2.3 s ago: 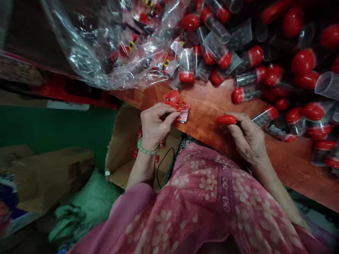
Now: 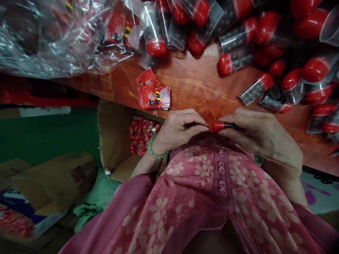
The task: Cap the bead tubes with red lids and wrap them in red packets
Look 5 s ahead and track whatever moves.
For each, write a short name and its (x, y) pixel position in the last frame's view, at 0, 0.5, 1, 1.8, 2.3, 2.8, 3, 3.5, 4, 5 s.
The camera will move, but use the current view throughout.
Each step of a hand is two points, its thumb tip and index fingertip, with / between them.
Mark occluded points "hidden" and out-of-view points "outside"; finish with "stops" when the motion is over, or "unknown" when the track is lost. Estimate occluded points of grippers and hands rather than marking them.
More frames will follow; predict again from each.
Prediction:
clear bead tube with red cap: (222, 126) (218, 128) (219, 122) (221, 118) (223, 122) (222, 121) (222, 121) (224, 116) (220, 98) (217, 89)
red printed packet sleeve: (204, 128) (205, 128) (209, 122) (205, 115) (204, 121) (204, 121) (206, 121) (211, 117) (204, 88) (208, 74)
left hand: (210, 130)/(207, 129) (211, 131)/(210, 131) (216, 112)/(207, 125) (217, 117)/(216, 122) (218, 125)/(215, 125) (215, 126)/(214, 126) (219, 127)/(217, 125) (225, 125)/(219, 117) (217, 100)/(214, 105) (222, 79)/(219, 88)
right hand: (219, 134)/(214, 130) (214, 133)/(207, 131) (219, 122)/(208, 119) (219, 118)/(213, 114) (214, 131)/(216, 122) (227, 125)/(223, 123) (227, 126)/(222, 123) (227, 115)/(228, 112) (232, 100)/(231, 98) (215, 101)/(223, 99)

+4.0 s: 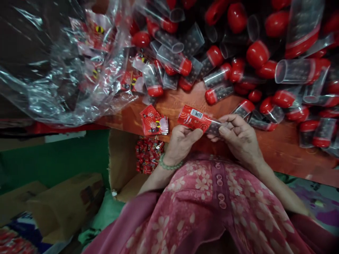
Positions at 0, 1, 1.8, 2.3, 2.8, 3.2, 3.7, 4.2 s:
clear bead tube with red cap: (209, 126) (206, 118) (206, 123) (185, 141) hidden hidden hidden hidden
red printed packet sleeve: (194, 119) (196, 108) (202, 119) (182, 140) hidden hidden hidden hidden
clear bead tube with red cap: (243, 111) (243, 111) (243, 111) (243, 111) (233, 113) (225, 115) (228, 124) (233, 134)
red printed packet sleeve: (155, 126) (155, 126) (155, 126) (155, 126) (155, 126) (155, 126) (156, 126) (155, 134)
left hand: (204, 130)/(205, 129) (206, 114)/(208, 116) (208, 128)/(215, 130) (185, 149)/(192, 147) unknown
right hand: (217, 128)/(220, 123) (204, 129)/(212, 124) (207, 139)/(210, 123) (191, 155)/(189, 147) (239, 126)/(228, 110) (229, 121)/(220, 113) (221, 129)/(222, 125) (229, 141)/(232, 134)

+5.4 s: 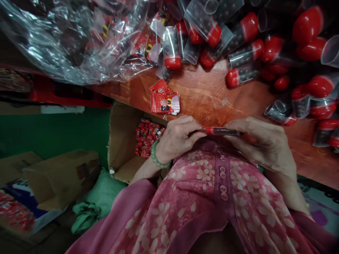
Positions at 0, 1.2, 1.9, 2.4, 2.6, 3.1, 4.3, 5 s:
clear bead tube with red cap: (222, 131) (222, 131) (225, 128) (225, 130) (228, 129) (230, 104) (218, 101) (219, 98)
red printed packet sleeve: (200, 131) (201, 134) (211, 135) (213, 139) (214, 137) hidden (206, 80) (213, 79)
left hand: (209, 133)/(204, 132) (212, 141)/(208, 140) (220, 150)/(214, 144) (226, 144)/(216, 145) (225, 127)/(223, 124) unknown
right hand: (226, 137)/(222, 132) (221, 135)/(217, 131) (224, 130)/(227, 124) (222, 132)/(224, 129) (230, 126)/(233, 122) (239, 108)/(236, 101) (215, 113)/(214, 112) (218, 110)/(222, 106)

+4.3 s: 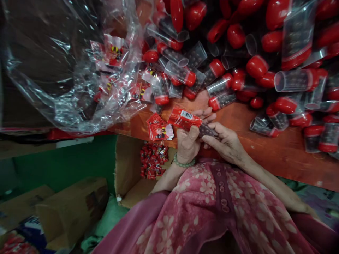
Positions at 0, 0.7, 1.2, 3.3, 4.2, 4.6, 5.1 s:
red printed packet sleeve: (185, 119) (194, 114) (198, 120) hidden hidden hidden hidden
clear bead tube with red cap: (222, 100) (222, 100) (222, 100) (222, 100) (214, 128) (217, 125) (216, 126)
left hand: (197, 122)/(205, 121) (198, 121)/(212, 121) (198, 122)/(213, 124) (226, 106)/(220, 93) (191, 179)/(195, 160) unknown
right hand: (202, 138)/(203, 135) (204, 136)/(209, 129) (202, 139)/(209, 133) unknown

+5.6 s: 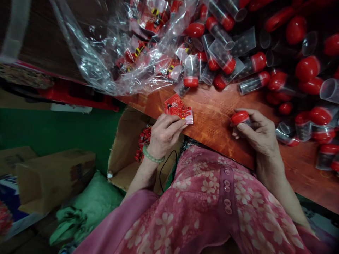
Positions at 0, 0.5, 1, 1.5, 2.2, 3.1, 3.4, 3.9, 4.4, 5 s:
clear bead tube with red cap: (242, 121) (241, 122) (241, 132) (227, 146) (222, 151) (229, 150) (228, 147) (236, 141) (231, 128) (232, 125)
red printed packet sleeve: (182, 116) (182, 117) (192, 131) (206, 143) (206, 150) (214, 147) (217, 145) (217, 138) (221, 115) (225, 112)
left hand: (185, 125)/(186, 122) (182, 123)/(183, 122) (195, 135)/(189, 136) (213, 146)/(207, 145) (217, 157)/(215, 154) (223, 152)/(221, 151) (225, 150)/(223, 149) (227, 152)/(223, 129) (227, 127)/(224, 130) (230, 126)/(228, 124)
right hand: (235, 125)/(236, 113) (235, 132)/(237, 112) (235, 139)/(234, 125) (226, 153)/(215, 143) (222, 155)/(215, 153) (229, 161)/(226, 145) (239, 152)/(235, 149) (244, 144)/(243, 139) (234, 138)/(234, 131) (234, 136)/(235, 133)

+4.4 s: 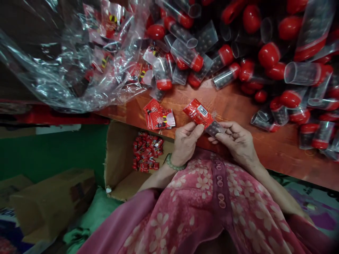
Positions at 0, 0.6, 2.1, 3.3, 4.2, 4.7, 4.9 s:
clear bead tube with red cap: (211, 125) (211, 121) (213, 126) (135, 157) hidden hidden hidden
red printed packet sleeve: (198, 114) (202, 110) (208, 123) (135, 157) hidden hidden hidden
clear bead tube with red cap: (264, 123) (264, 123) (264, 123) (267, 122) (232, 121) (228, 124) (219, 127)
left hand: (204, 125)/(206, 127) (207, 123)/(209, 121) (214, 128)/(224, 128) (146, 155)/(139, 152) (170, 126)/(170, 121) (169, 124)/(168, 123) (164, 124)/(167, 123)
right hand: (215, 135)/(216, 127) (214, 132)/(217, 128) (213, 141)/(227, 129) (267, 132)/(272, 126) (230, 131)/(231, 121) (227, 131)/(233, 114) (216, 133)/(226, 119)

